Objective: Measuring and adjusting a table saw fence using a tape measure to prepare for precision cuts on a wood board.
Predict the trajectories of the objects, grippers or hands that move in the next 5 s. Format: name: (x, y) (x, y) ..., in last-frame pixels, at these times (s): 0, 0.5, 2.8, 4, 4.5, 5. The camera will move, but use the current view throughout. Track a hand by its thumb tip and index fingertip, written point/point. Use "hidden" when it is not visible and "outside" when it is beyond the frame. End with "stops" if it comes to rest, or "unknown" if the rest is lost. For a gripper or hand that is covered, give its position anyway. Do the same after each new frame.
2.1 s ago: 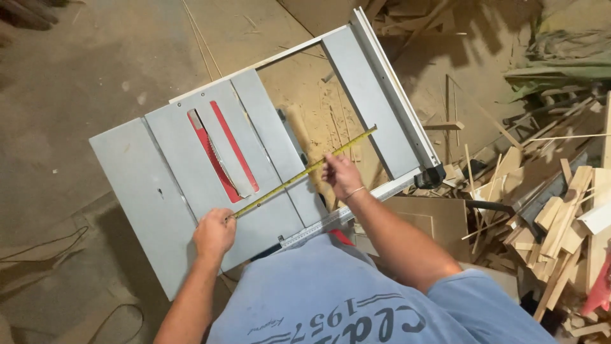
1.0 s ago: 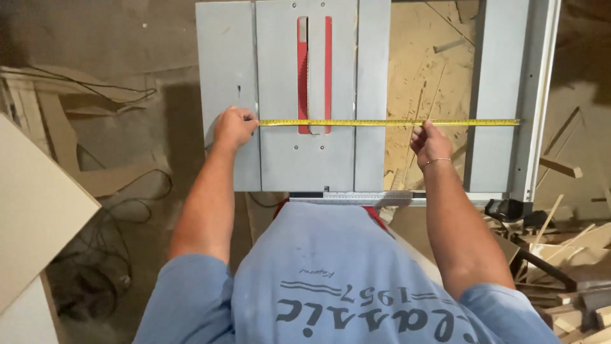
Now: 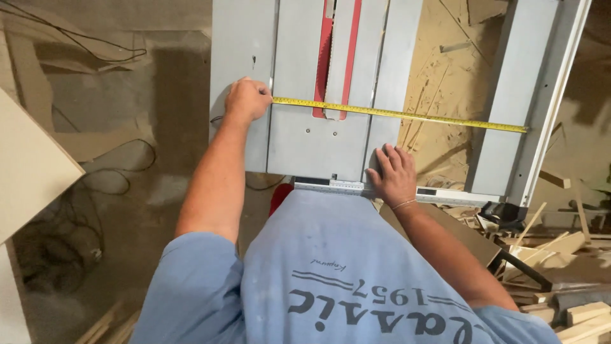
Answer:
yellow and black tape measure: (266, 97) (267, 97) hidden (280, 262) (321, 268) (333, 207)
long white board: hidden hidden (457, 300) hidden hidden (358, 259)
right hand: (369, 169)/(378, 149) (372, 165)/(378, 149) (468, 324)/(486, 337) unknown

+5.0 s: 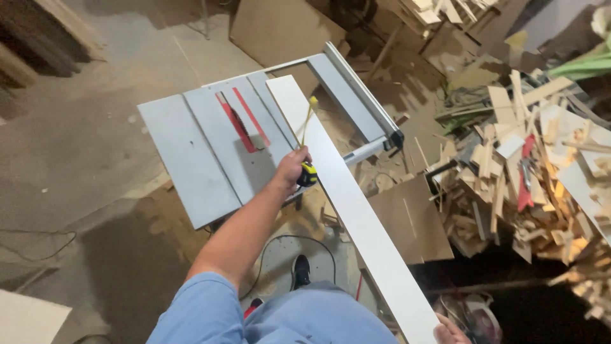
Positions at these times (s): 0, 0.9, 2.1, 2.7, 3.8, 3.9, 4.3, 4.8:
yellow and black tape measure: (307, 175) (269, 172) (239, 197) (215, 230) (246, 205) (249, 203) (249, 202) (237, 206)
long white board: (351, 210) (281, 131) (253, 102) (260, 107) stops
left hand: (307, 148)/(308, 160) (269, 150)/(273, 163) (249, 176)/(247, 190) (222, 229)/(212, 232) (250, 195)/(250, 201) (254, 193)/(253, 198) (259, 190)/(257, 194) (245, 198)/(242, 202)
right hand: (438, 325)/(432, 313) (333, 180)/(333, 193) (279, 192)/(286, 167) (312, 149)/(310, 145) (328, 157)/(321, 162) (323, 159)/(321, 163) (329, 161)/(326, 164) (335, 160)/(333, 163)

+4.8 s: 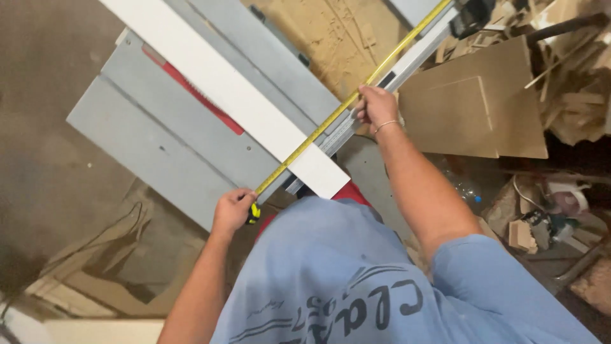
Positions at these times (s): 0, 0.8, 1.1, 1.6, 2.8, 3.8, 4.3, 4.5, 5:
yellow and black tape measure: (252, 212) (256, 216) (257, 216) (253, 214) (253, 214) (255, 215) (177, 175) (142, 142) (115, 99)
left hand: (257, 195)/(257, 195) (256, 197)/(261, 203) (256, 198)/(261, 202) (259, 193)/(256, 202) (261, 193)/(254, 204) (258, 195)/(257, 202) (172, 152)/(175, 149) (138, 120)/(144, 125) (110, 72)/(118, 79)
right hand: (362, 87)/(360, 90) (368, 82)/(370, 92) (371, 81)/(372, 91) (373, 80)/(374, 91) (370, 82)/(372, 88) (373, 83)/(376, 91) (288, 17)/(293, 24) outside outside

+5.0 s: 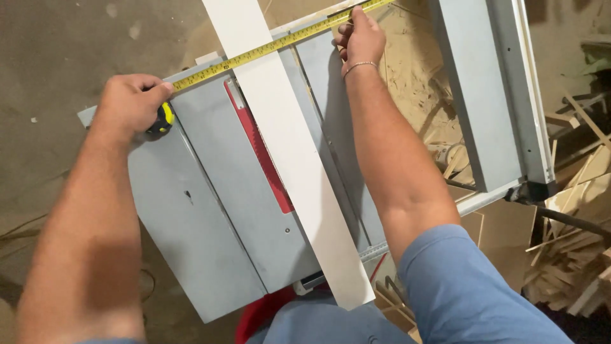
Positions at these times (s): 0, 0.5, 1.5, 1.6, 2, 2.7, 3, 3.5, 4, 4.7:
yellow and black tape measure: (160, 118) (164, 109) (163, 102) (164, 102) (163, 101) stops
left hand: (168, 85)/(171, 94) (175, 79)/(178, 88) (178, 74)/(182, 84) (181, 76)/(174, 86) (182, 75)/(180, 85) (181, 74)/(182, 80) stops
right hand: (354, 11)/(352, 20) (364, 8)/(365, 21) (359, 6)/(357, 17) (361, 6)/(359, 17) (363, 13)/(363, 16) outside/(370, 17) outside/(369, 14) outside/(366, 12) outside/(366, 11) outside/(358, 10)

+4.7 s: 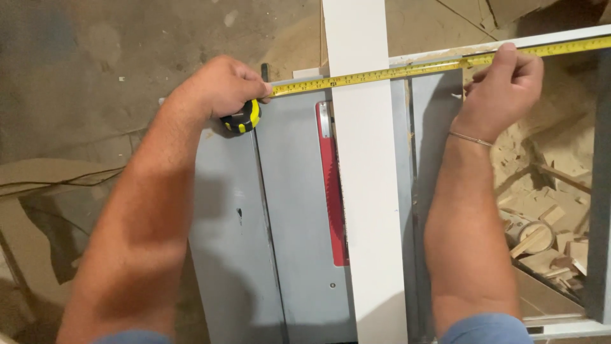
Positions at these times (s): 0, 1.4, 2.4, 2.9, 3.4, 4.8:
yellow and black tape measure: (242, 116) outside outside outside outside outside
left hand: (268, 91)/(268, 101) outside outside outside stops
right hand: (512, 46)/(500, 70) (506, 308)/(485, 297) (515, 323)/(507, 327) (520, 335)/(511, 335) (518, 329)/(512, 335) (514, 323)/(512, 328)

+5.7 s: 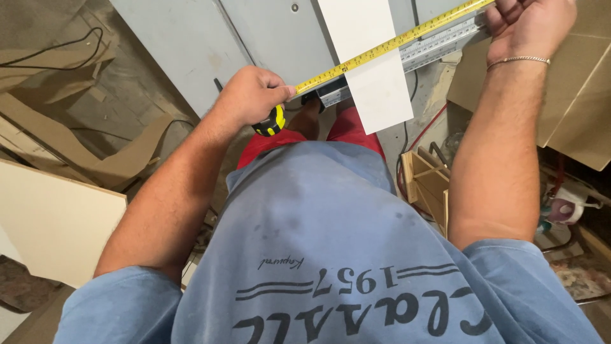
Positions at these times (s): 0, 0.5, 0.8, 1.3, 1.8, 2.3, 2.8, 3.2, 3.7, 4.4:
yellow and black tape measure: (270, 120) (268, 118) (264, 113) (304, 134) (351, 74) (366, 80) stops
left hand: (292, 90)/(284, 106) (290, 93)/(282, 97) (285, 91)/(281, 93) (325, 104)/(307, 116) (371, 34)/(348, 56) (388, 29)/(373, 57) (388, 29)/(372, 59) (384, 28)/(366, 60) (386, 28)/(368, 60) (388, 28)/(374, 60)
right hand: outside outside outside (459, 23)/(446, 30) outside outside outside outside outside outside

